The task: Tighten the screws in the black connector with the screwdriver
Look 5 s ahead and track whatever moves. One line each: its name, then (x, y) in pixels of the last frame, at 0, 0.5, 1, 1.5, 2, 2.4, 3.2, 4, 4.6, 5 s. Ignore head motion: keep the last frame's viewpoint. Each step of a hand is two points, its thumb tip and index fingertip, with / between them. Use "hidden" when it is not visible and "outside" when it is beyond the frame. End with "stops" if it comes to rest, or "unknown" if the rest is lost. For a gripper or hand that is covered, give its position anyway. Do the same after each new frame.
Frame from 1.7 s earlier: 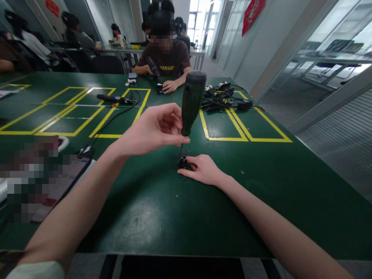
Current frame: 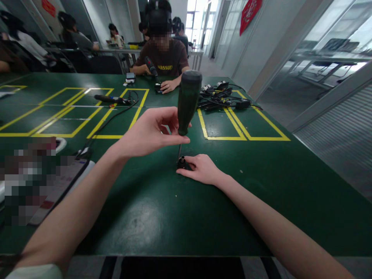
left hand: (189, 142)/(184, 132) (190, 143)/(183, 134) (191, 144)/(182, 135) (192, 144)/(183, 133) (194, 142)/(183, 132) (193, 141)/(176, 138) (193, 134)/(168, 136) (192, 134)/(197, 133) (192, 136)/(211, 129) (196, 141)/(204, 131)

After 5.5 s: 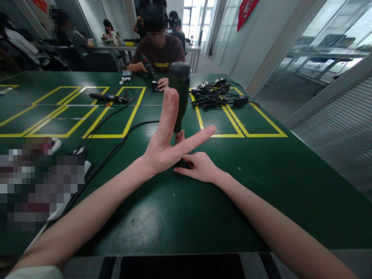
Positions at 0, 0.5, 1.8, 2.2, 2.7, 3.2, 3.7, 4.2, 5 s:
dark green-handled screwdriver: (184, 104) (182, 107) (183, 100) (166, 99) (180, 99) (166, 104) (167, 102) (179, 104) (172, 102)
right hand: (173, 170)/(180, 168) (172, 170)/(181, 168) (172, 170)/(181, 168) (172, 170)/(181, 168) (172, 170)/(180, 167) (172, 169)/(181, 168) (172, 169)/(181, 167) (174, 169)/(176, 159) (175, 171)/(182, 167)

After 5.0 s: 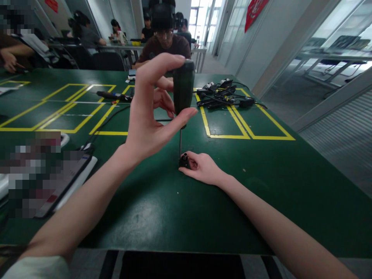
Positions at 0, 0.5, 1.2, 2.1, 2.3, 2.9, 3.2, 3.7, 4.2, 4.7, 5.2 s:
dark green-handled screwdriver: (183, 99) (186, 99) (176, 102) (182, 89) (191, 91) (196, 103) (197, 105) (197, 102) (186, 99) stops
left hand: (196, 117)/(191, 62) (202, 121)/(204, 53) (199, 118)/(187, 65) (211, 62)/(202, 74) (223, 71)/(221, 78) unknown

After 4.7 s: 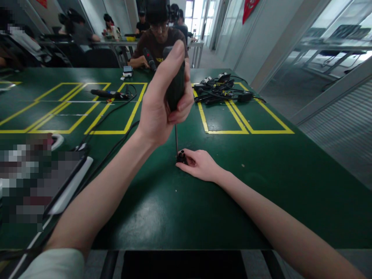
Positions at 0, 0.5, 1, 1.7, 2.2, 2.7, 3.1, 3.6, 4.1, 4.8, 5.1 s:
dark green-handled screwdriver: (176, 93) (177, 93) (179, 93) (171, 93) (172, 93) (170, 94) (167, 94) (174, 93) (176, 94) (182, 95) (179, 95)
left hand: (174, 28)/(186, 89) (161, 22)/(190, 90) unknown

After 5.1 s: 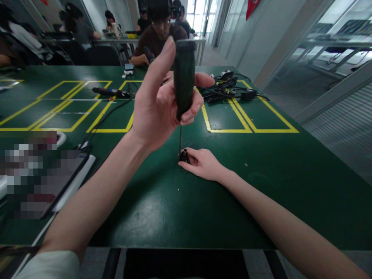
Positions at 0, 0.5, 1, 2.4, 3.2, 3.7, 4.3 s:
dark green-handled screwdriver: (184, 91) (188, 92) (183, 92) (191, 97) stops
left hand: (179, 14)/(209, 87) (185, 25)/(212, 86) (175, 19)/(211, 89) (193, 48)/(210, 94) (186, 20)/(213, 93) (208, 38)/(201, 99) (198, 49)/(207, 92)

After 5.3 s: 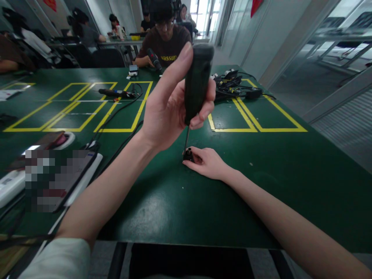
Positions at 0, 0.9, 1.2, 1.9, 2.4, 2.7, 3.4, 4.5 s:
left hand: (193, 35)/(214, 98) (198, 32)/(211, 94) (191, 11)/(209, 96) (194, 7)/(211, 94) (195, 20)/(212, 94) (183, 18)/(216, 92) (188, 14)/(211, 91) (189, 17)/(211, 93)

